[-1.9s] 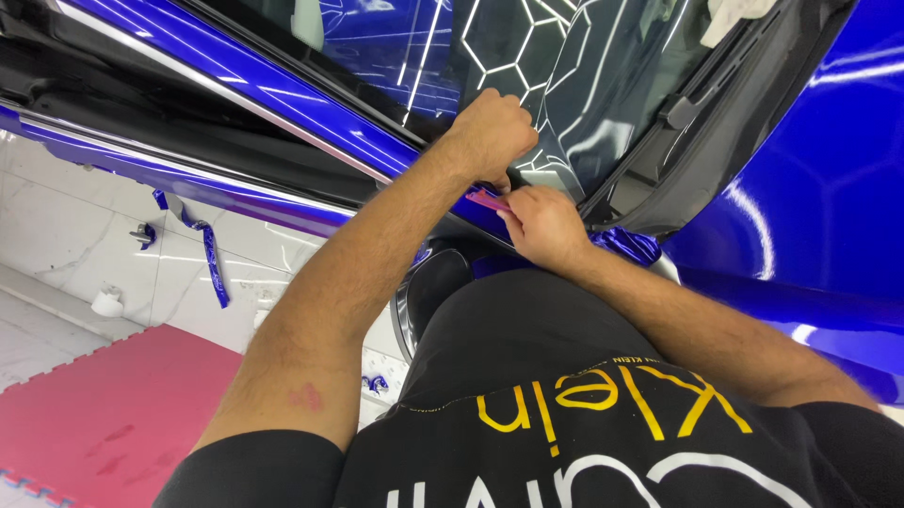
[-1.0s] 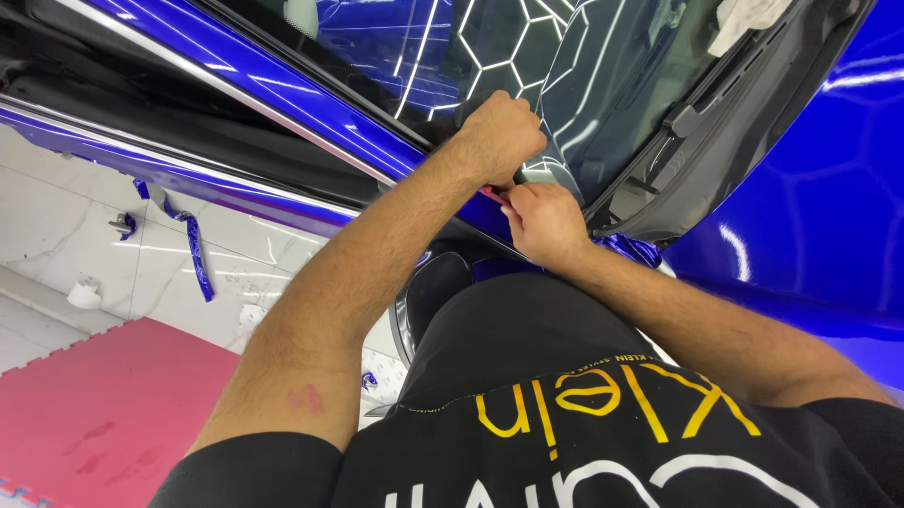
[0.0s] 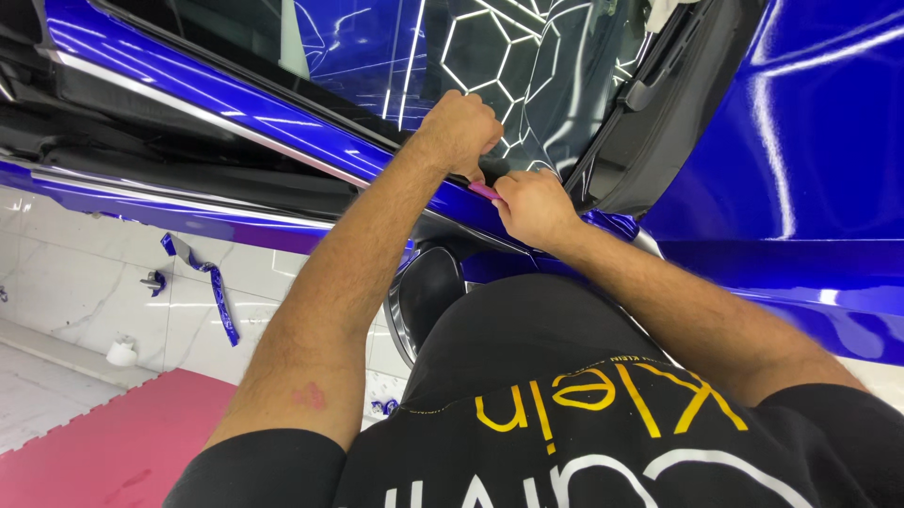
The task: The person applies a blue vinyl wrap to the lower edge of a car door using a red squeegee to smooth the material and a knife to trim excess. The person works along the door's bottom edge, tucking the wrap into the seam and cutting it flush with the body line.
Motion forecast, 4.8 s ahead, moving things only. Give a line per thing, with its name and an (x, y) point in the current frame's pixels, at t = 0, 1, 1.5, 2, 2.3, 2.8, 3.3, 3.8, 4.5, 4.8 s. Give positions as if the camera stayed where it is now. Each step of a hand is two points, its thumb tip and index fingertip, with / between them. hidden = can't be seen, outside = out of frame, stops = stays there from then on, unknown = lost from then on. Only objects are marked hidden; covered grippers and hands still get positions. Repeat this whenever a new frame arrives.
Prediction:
red and purple squeegee: (487, 192) (572, 238) (541, 239) (541, 242) (540, 242) (540, 244) (564, 235) (503, 195) (540, 187) (515, 199)
left hand: (482, 189)/(478, 153) (483, 193)/(491, 168) (488, 189)/(494, 167) (489, 181)/(497, 167) (496, 188)/(502, 159) (503, 193)/(506, 153) (505, 189)/(506, 152) (503, 188)/(502, 155) (501, 184)/(501, 154) (505, 194)/(498, 157)
right hand: (497, 199)/(507, 203) (549, 205)/(552, 216) (520, 214)/(523, 211) (523, 213)/(527, 214) (525, 216)/(525, 216) (523, 215)/(525, 213) (559, 227)/(565, 197) (505, 202)/(508, 192) (531, 197)/(541, 188) (516, 204)/(529, 205)

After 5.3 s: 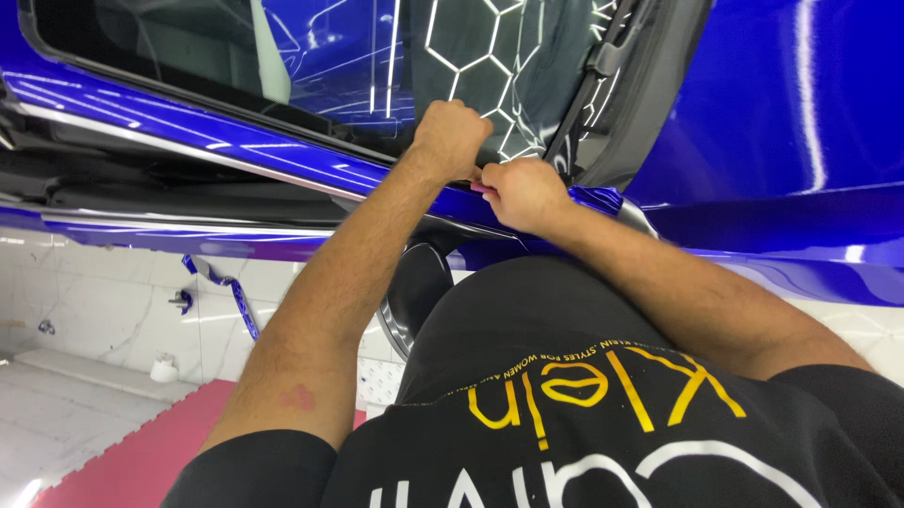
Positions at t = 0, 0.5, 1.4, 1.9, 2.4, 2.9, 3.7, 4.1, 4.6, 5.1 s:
red and purple squeegee: (482, 186) (608, 210) (560, 222) (557, 233) (536, 229) (534, 237) (554, 237) (557, 238) (569, 229) (571, 239)
left hand: (482, 180)/(473, 145) (488, 179)/(480, 155) (487, 188)/(487, 165) (487, 185)/(487, 164) (489, 185)/(488, 164) (493, 189)/(494, 157) (500, 190)/(501, 149) stops
right hand: (490, 192)/(497, 190) (608, 207)/(610, 195) (529, 201)/(526, 199) (530, 204)/(531, 203) (504, 203)/(508, 201) (511, 205)/(511, 202) (529, 205)/(528, 203) stops

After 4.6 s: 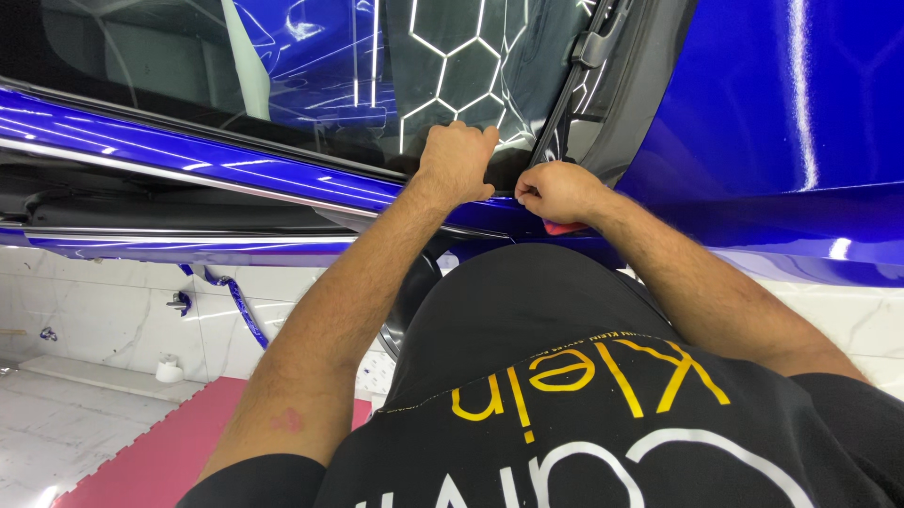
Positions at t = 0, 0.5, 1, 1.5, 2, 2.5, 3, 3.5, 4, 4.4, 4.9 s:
red and purple squeegee: (559, 227) (561, 239) (595, 210) (582, 211) (494, 193) (481, 196) (531, 183) (512, 192) (514, 170) (551, 185) (509, 194)
left hand: (487, 188)/(481, 152) (491, 192)/(483, 151) (494, 187)/(486, 147) (490, 186)/(483, 145) (492, 183)/(481, 145) (491, 170)/(480, 146) (496, 194)/(481, 146) (489, 182)/(483, 143) (486, 182)/(483, 144) (493, 187)/(483, 149) (499, 187)/(481, 148)
right hand: (522, 201)/(524, 199) (524, 207)/(521, 203) (579, 162)/(581, 164) (575, 219)/(576, 203) (503, 200)/(512, 200) (490, 200)/(494, 200) (540, 190)/(552, 193) (519, 202)/(519, 196) (528, 183)/(533, 177) (558, 194)/(557, 183) (515, 202)/(523, 200)

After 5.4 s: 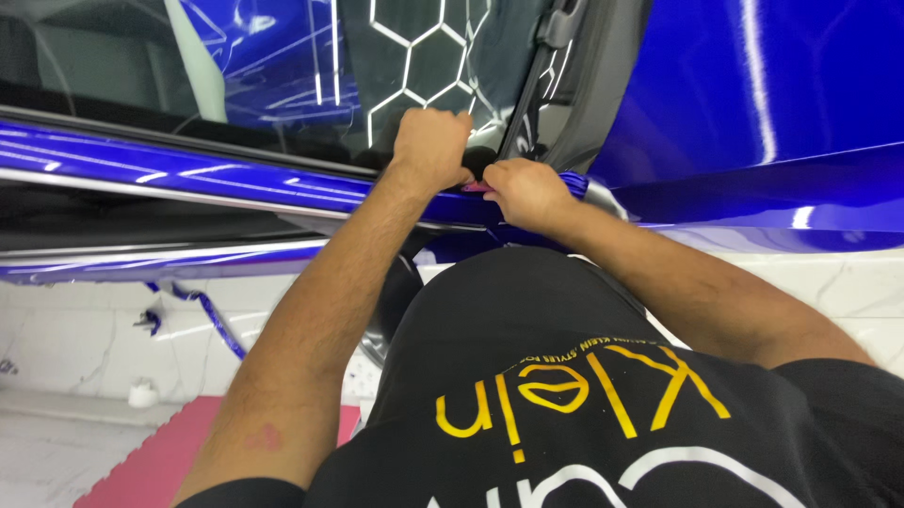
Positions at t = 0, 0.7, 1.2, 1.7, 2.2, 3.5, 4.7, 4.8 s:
red and purple squeegee: (477, 186) (539, 183) (490, 192) (482, 187) (606, 200) (580, 198) (528, 226) (528, 224)
left hand: (467, 181)/(458, 135) (494, 194)/(492, 163) (490, 168)/(486, 164) (487, 151)/(482, 148) (477, 209)/(477, 199) (483, 212)/(499, 193) (502, 184)/(502, 162) (501, 185)/(502, 163)
right hand: (496, 193)/(502, 186) (548, 193)/(546, 178) (502, 201)/(501, 198) (504, 187)/(513, 183) (605, 207)/(620, 207) (587, 210)/(581, 184) (521, 198)/(525, 189) (517, 195)/(523, 184)

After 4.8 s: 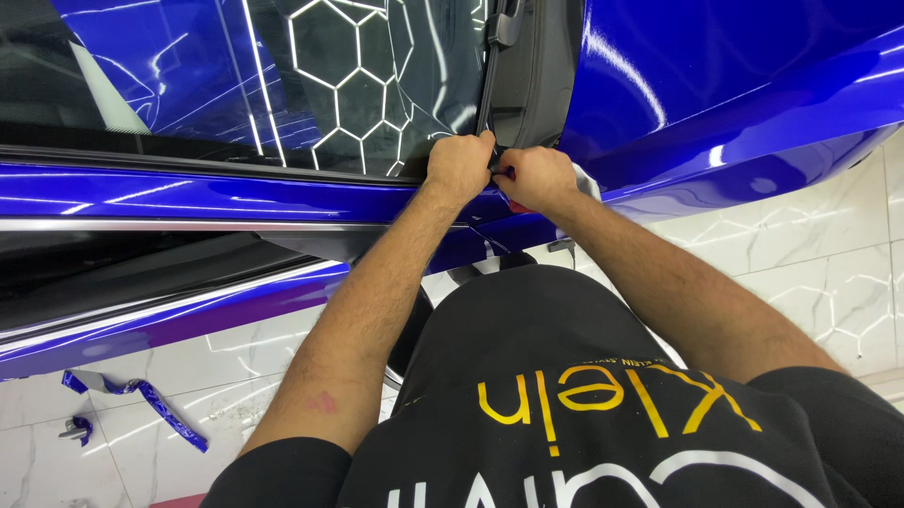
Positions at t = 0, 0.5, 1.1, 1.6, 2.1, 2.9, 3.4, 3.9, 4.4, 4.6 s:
red and purple squeegee: (516, 205) (519, 196) (511, 190) (692, 210) (705, 220) (477, 262) (456, 239) (431, 181) (422, 165) (419, 161)
slim black utility knife: hidden hidden hidden hidden hidden hidden hidden (725, 251) (527, 170) (518, 165)
left hand: (484, 171)/(481, 150) (477, 168)/(477, 153) (486, 191)/(485, 190) (476, 198)/(480, 187) (482, 195)/(486, 186) (478, 267)/(471, 257) (463, 198)/(471, 197) (484, 180)/(461, 167) (478, 176)/(461, 162) (476, 173)/(461, 158)
right hand: (501, 178)/(504, 168) (495, 172)/(500, 166) (496, 159)/(498, 161) (666, 160)/(650, 158) (698, 217)/(689, 196) (659, 323)/(649, 321) (643, 278)/(635, 279) (747, 259)/(742, 257) (551, 172)/(562, 170) (539, 165)/(556, 163)

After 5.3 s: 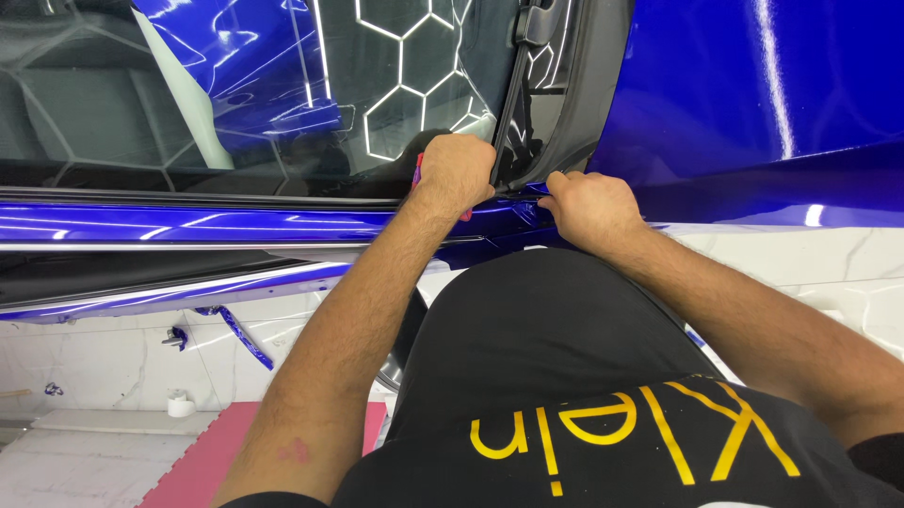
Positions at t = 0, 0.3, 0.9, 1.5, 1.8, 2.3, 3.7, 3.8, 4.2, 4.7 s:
slim black utility knife: (525, 195) (526, 194) (534, 195) (532, 155) (508, 166) (522, 160) (540, 140) (549, 129) (545, 198) (540, 199)
left hand: (487, 192)/(475, 175) (487, 191)/(474, 176) (486, 189)/(476, 174) (485, 193)/(478, 177) (490, 192)/(482, 174) (488, 192)/(484, 173) (496, 194)/(499, 183) (496, 199)/(499, 183) (493, 191)/(487, 162) (493, 194)/(482, 168)
right hand: (548, 200)/(563, 200) (549, 199)/(562, 200) (563, 200)/(573, 199) (532, 193)/(554, 184) (524, 197)/(531, 186) (528, 182)/(526, 172) (540, 162)/(536, 154) (544, 158)/(544, 153) (535, 203)/(525, 207) (531, 215)/(517, 206)

